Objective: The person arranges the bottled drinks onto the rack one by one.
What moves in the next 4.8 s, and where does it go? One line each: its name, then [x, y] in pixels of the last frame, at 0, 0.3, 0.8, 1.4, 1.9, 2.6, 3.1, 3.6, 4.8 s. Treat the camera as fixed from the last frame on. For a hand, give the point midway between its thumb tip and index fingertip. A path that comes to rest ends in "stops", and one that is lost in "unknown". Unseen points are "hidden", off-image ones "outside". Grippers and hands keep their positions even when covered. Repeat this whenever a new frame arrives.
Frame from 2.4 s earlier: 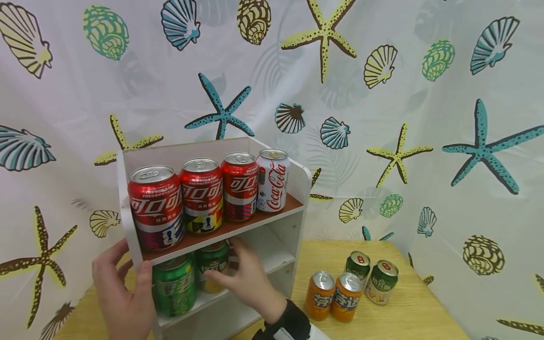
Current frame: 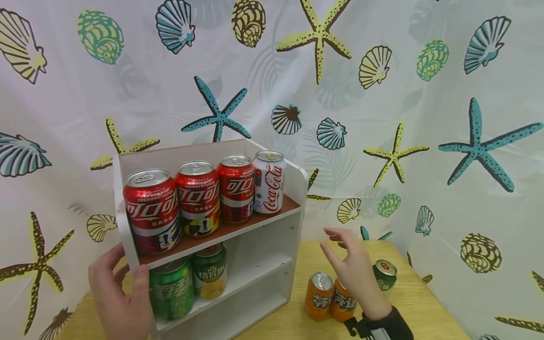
right hand: [322, 234] [348, 233] [376, 242] [377, 252] [375, 255] [373, 257] [371, 261] [371, 262] [373, 266]

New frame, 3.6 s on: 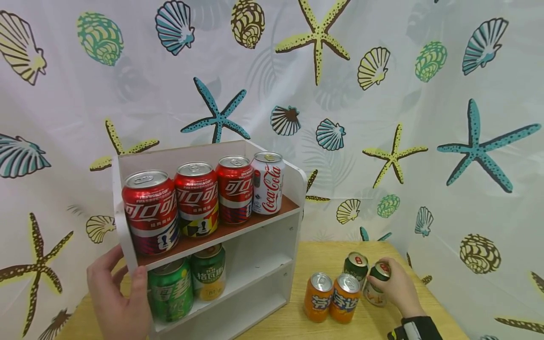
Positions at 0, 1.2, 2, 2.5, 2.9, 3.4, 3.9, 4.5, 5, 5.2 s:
green and cream drink can: [377, 283] [377, 284] [377, 283] [379, 284] [381, 284] [387, 271] [359, 253] [317, 246] [290, 254] [280, 255]
right hand: [371, 263] [372, 267] [372, 267] [372, 267] [377, 270] [384, 259] [354, 241] [312, 236] [285, 242] [275, 245]

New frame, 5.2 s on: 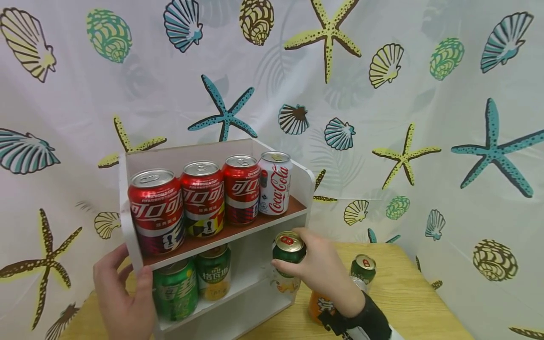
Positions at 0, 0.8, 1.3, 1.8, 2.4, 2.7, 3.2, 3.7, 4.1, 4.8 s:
green and cream drink can: [288, 262] [268, 259] [260, 257] [254, 256] [248, 256] stops
right hand: [282, 246] [264, 241] [256, 234] [251, 232] [245, 231] [243, 231] [244, 233] [245, 235] [253, 243] [313, 244]

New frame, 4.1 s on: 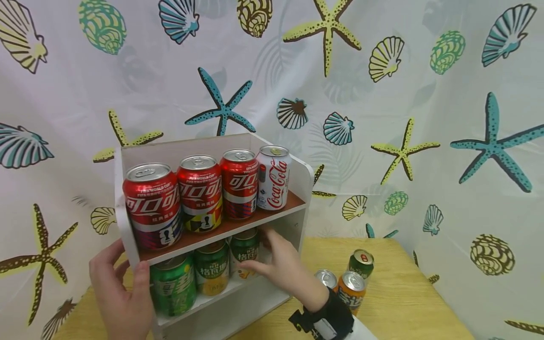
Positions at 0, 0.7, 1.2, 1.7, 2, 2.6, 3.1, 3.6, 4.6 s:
right hand: [251, 238] [311, 239] [342, 237] [362, 238] [368, 240] [363, 248] [358, 253] stops

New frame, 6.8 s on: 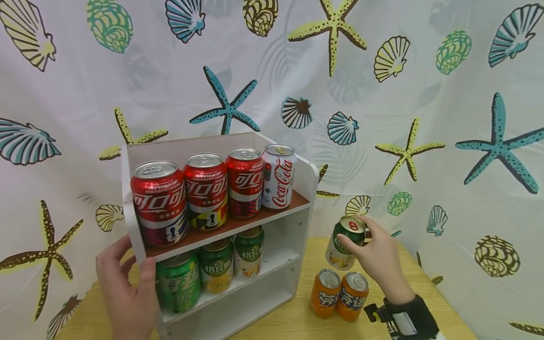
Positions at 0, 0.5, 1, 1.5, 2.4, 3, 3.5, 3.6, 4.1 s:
green and cream drink can: [345, 243] [323, 243] [306, 245] [298, 245] [280, 245] [278, 242] stops
right hand: [344, 223] [323, 223] [305, 226] [297, 226] [278, 225] stops

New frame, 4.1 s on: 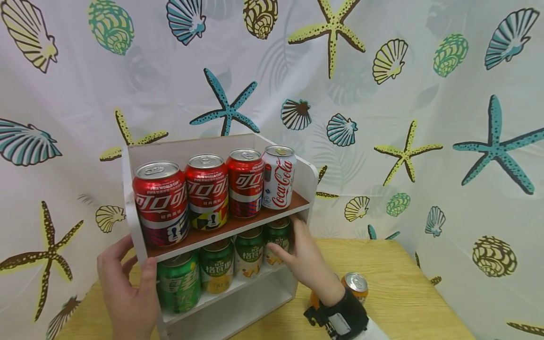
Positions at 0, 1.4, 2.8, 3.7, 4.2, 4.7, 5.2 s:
right hand: [278, 223] [279, 231] [351, 249] [391, 272] [390, 274] [390, 277] [390, 279]

